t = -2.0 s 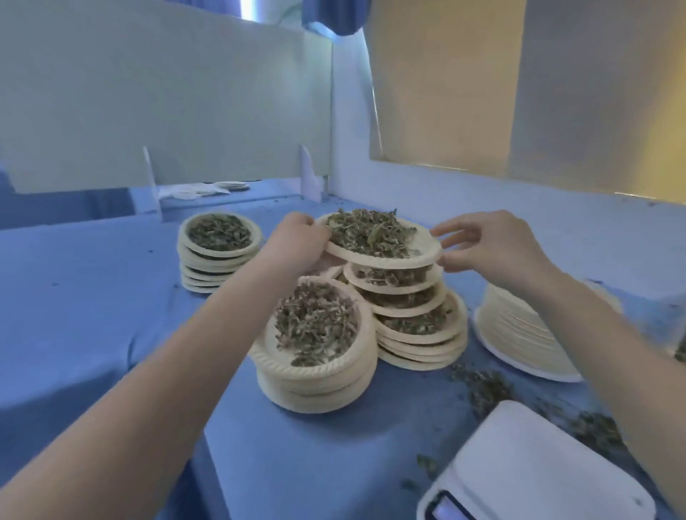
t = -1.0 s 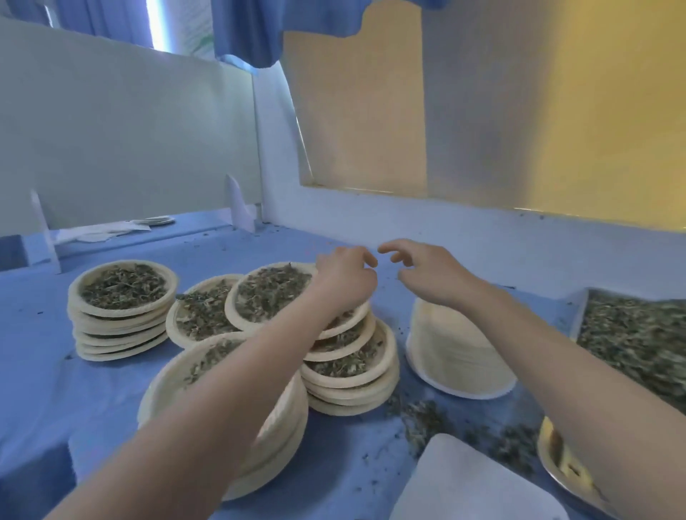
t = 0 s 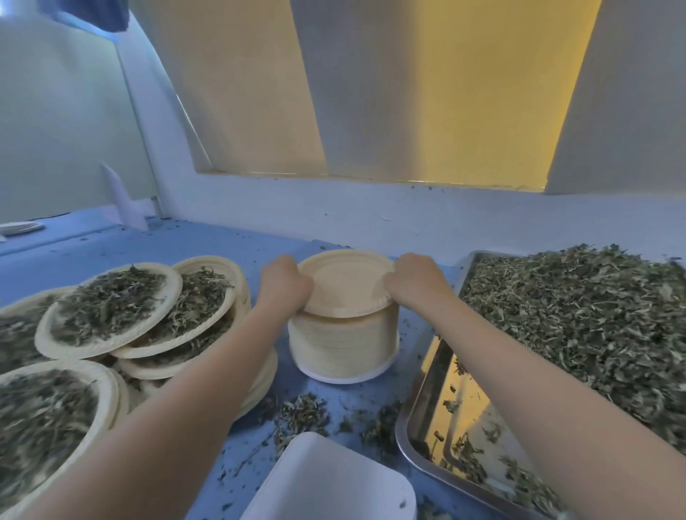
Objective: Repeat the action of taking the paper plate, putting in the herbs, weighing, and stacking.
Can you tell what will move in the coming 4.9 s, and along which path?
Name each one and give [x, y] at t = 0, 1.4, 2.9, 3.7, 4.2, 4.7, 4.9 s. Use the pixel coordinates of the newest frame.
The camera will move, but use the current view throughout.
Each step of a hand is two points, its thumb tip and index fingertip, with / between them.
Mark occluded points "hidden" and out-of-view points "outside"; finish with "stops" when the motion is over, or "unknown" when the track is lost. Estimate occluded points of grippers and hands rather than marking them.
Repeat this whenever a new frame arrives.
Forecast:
paper plate: [345, 283] [330, 487] [322, 487] stops
left hand: [286, 283]/[290, 279] [256, 428]/[252, 403] [254, 424]/[259, 401] [245, 428]/[250, 408] [380, 388]/[408, 380] [555, 450]/[520, 358] [552, 433]/[521, 332]
right hand: [399, 280]/[402, 280] [347, 418]/[365, 397] outside/[306, 460] outside/[270, 474] outside/[360, 494] [664, 504]/[667, 412] [670, 474]/[679, 411]

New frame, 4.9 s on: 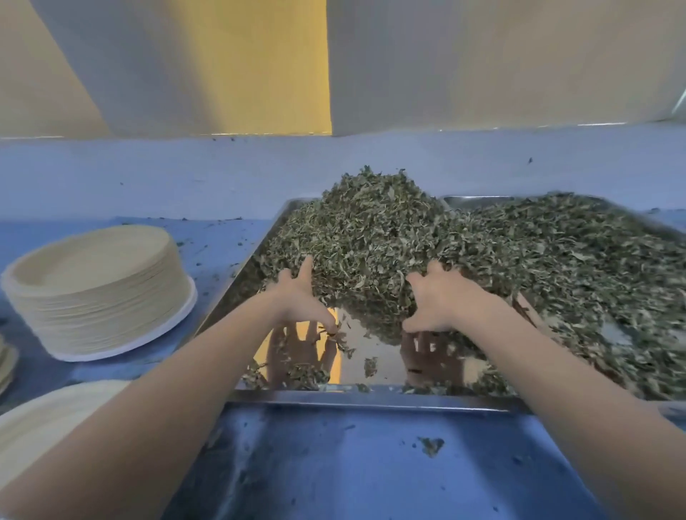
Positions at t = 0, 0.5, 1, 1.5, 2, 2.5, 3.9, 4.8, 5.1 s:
handful of dried herbs: hidden [355, 298] [342, 304] [312, 278] [222, 259] [24, 481] [21, 499] stops
pinch of dried herbs: hidden hidden hidden hidden hidden hidden outside [13, 364] hidden
left hand: [335, 329]/[310, 255] [320, 310]/[329, 258] [336, 345]/[338, 294] [310, 320]/[310, 259] [209, 294]/[223, 266] outside/[0, 345] outside outside outside
right hand: [404, 326]/[412, 282] [384, 336]/[385, 276] [343, 343]/[340, 288] [309, 311]/[294, 255] [212, 286]/[206, 226] outside outside outside [173, 349]/[188, 317]

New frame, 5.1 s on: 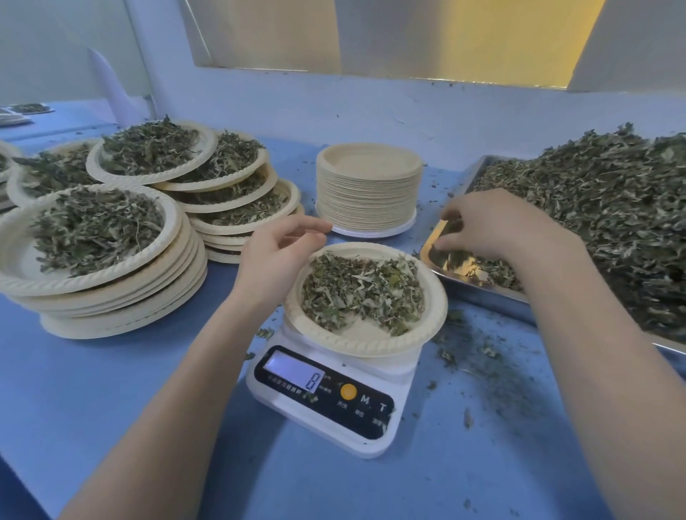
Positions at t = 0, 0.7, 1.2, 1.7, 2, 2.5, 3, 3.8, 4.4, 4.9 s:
pinch of dried herbs: hidden hidden hidden [379, 272] [389, 240] hidden hidden hidden hidden hidden
left hand: [323, 235]/[336, 225] [319, 238]/[328, 218] [320, 239]/[323, 214] [319, 241]/[324, 216] [319, 240]/[322, 216] [319, 240]/[322, 216] [319, 242]/[321, 217] stops
right hand: [436, 240]/[441, 222] [321, 246]/[326, 235] [345, 270]/[354, 251] [368, 272]/[361, 268] [382, 227]/[375, 229] [440, 233]/[434, 219] [369, 272]/[366, 256] [381, 200]/[373, 200] [377, 209]/[370, 210] [398, 234]/[403, 238]

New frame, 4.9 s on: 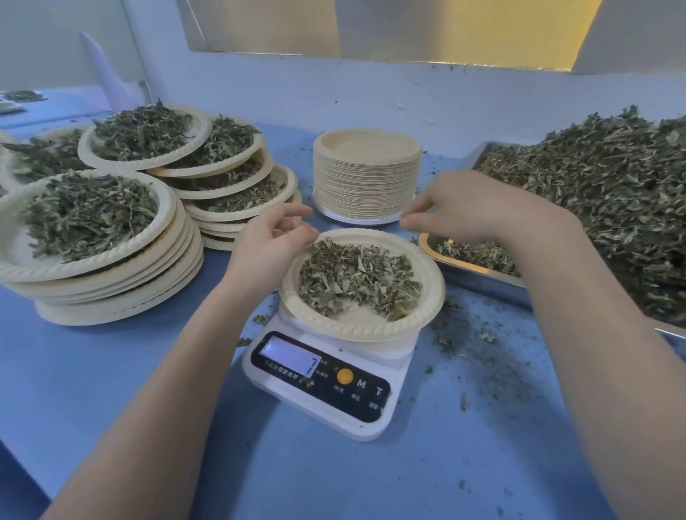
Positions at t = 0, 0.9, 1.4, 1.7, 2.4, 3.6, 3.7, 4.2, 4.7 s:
paper plate: [362, 283] [181, 136] [123, 122] [122, 130] stops
paper plate: [368, 147] [368, 147] [368, 147] [368, 147] [369, 138] [371, 224] [365, 257] [362, 283] [360, 283]
handful of dried herbs: [359, 278] [176, 135] [122, 123] [121, 130] stops
left hand: [314, 226]/[316, 207] [92, 137]/[104, 113] [60, 110]/[51, 116] [59, 94]/[38, 86] [347, 139]/[341, 123] [305, 227]/[310, 193] [298, 258]/[309, 225] [297, 240]/[287, 230] [295, 244]/[281, 229]
right hand: [396, 220]/[401, 224] [265, 137]/[253, 112] [196, 119]/[179, 120] [207, 117]/[189, 96] [387, 139]/[382, 129] [433, 208]/[435, 218] [425, 242]/[427, 246] [404, 232]/[416, 213] [389, 231]/[400, 213]

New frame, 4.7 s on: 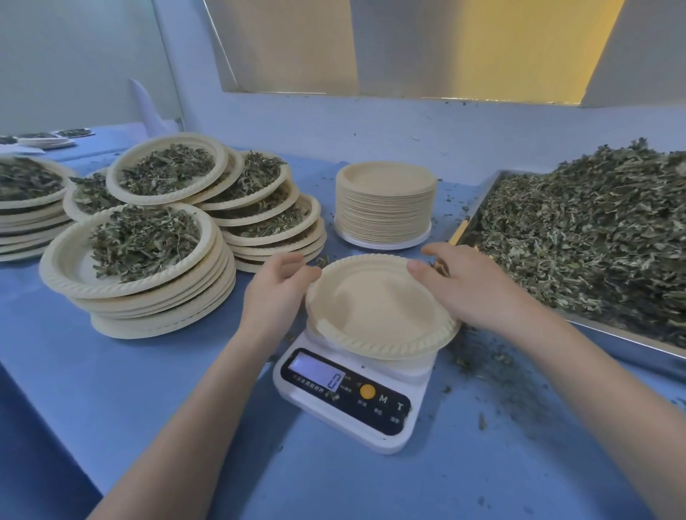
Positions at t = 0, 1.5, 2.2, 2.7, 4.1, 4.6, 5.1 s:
handful of dried herbs: hidden [512, 286] [539, 249] [494, 180] [384, 305] stops
left hand: [320, 267]/[307, 254] [499, 252]/[520, 254] [533, 275]/[551, 250] [471, 215]/[486, 202] [307, 260]/[315, 249] [364, 239]/[374, 235] [373, 236]/[390, 233]
right hand: [407, 257]/[417, 239] [521, 252]/[507, 259] [538, 277]/[528, 242] [484, 214]/[486, 190] [399, 264]/[385, 237] [482, 281]/[482, 250] [482, 256]/[473, 235]

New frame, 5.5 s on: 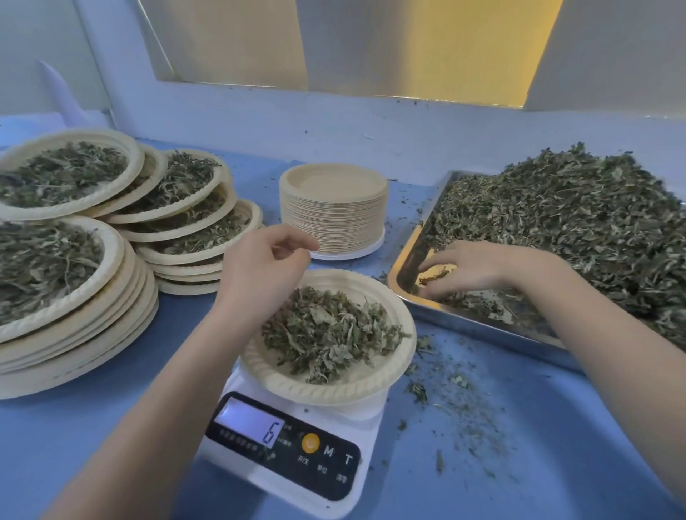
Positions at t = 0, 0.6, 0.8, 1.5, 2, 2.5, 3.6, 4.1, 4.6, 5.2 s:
paper plate: [328, 336] [328, 336] [328, 336] [328, 336] [328, 336] [328, 336] [328, 336] [329, 333] [208, 242] outside
handful of dried herbs: [330, 333] [330, 333] [330, 333] [330, 333] [330, 333] [330, 333] [330, 333] [331, 331] [201, 235] outside
pinch of dried herbs: [439, 283] [433, 246] hidden hidden hidden hidden hidden hidden hidden hidden
left hand: [300, 251]/[320, 246] [286, 248]/[305, 243] [283, 251]/[304, 244] [271, 255]/[293, 248] [274, 259]/[292, 252] [278, 263]/[295, 260] [278, 266]/[292, 261] [251, 295]/[264, 309] [102, 218]/[124, 235] outside
right hand: [421, 292]/[413, 271] [411, 238]/[409, 227] [361, 245]/[350, 235] [371, 235]/[363, 232] [375, 247]/[364, 240] [382, 260]/[373, 255] [419, 270]/[418, 270] [411, 400]/[351, 289] [293, 287]/[256, 182] outside

